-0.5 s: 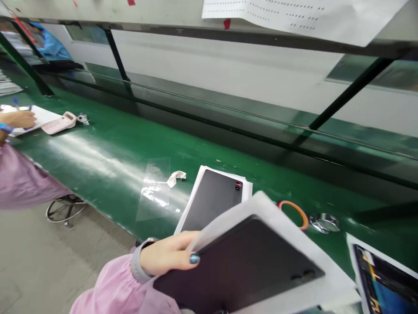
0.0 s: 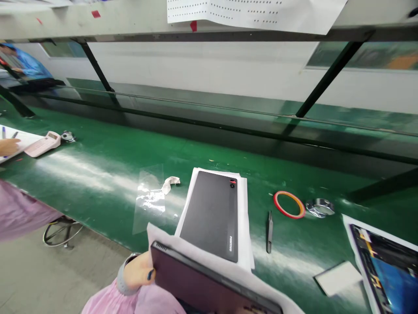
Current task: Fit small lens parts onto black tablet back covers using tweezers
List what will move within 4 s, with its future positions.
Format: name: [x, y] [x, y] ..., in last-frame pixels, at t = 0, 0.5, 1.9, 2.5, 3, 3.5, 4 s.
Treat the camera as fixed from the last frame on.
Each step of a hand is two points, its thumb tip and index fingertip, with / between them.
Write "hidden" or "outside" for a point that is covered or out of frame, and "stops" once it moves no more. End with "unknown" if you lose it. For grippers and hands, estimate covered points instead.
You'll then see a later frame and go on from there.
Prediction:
black tablet back cover with white liner: [212, 281] [156, 249] [169, 274] [170, 283] [175, 285] stops
white wiping cloth: [170, 184] hidden [253, 270] [244, 259] [280, 266] [252, 258] [255, 271]
left hand: [166, 272]/[167, 243] [144, 228]/[145, 222] [154, 245]/[167, 234] [164, 251]/[175, 246] [160, 253]/[171, 240] stops

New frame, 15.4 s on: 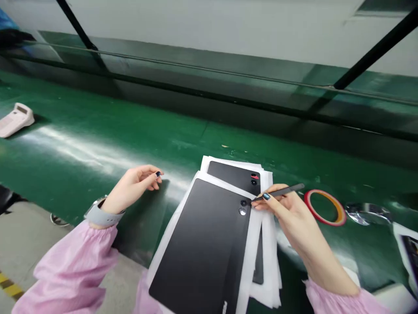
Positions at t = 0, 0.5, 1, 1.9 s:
black tweezers: [280, 192] [272, 183] [269, 180] [268, 179]
clear plastic film sheet: [145, 218] [179, 177] stops
left hand: [163, 175]/[163, 179] [189, 170]/[197, 155] [222, 218]/[233, 208] [222, 219]/[234, 211]
right hand: [264, 190]/[265, 192] [262, 182]/[262, 185] [256, 182]/[259, 183] [255, 181]/[257, 182]

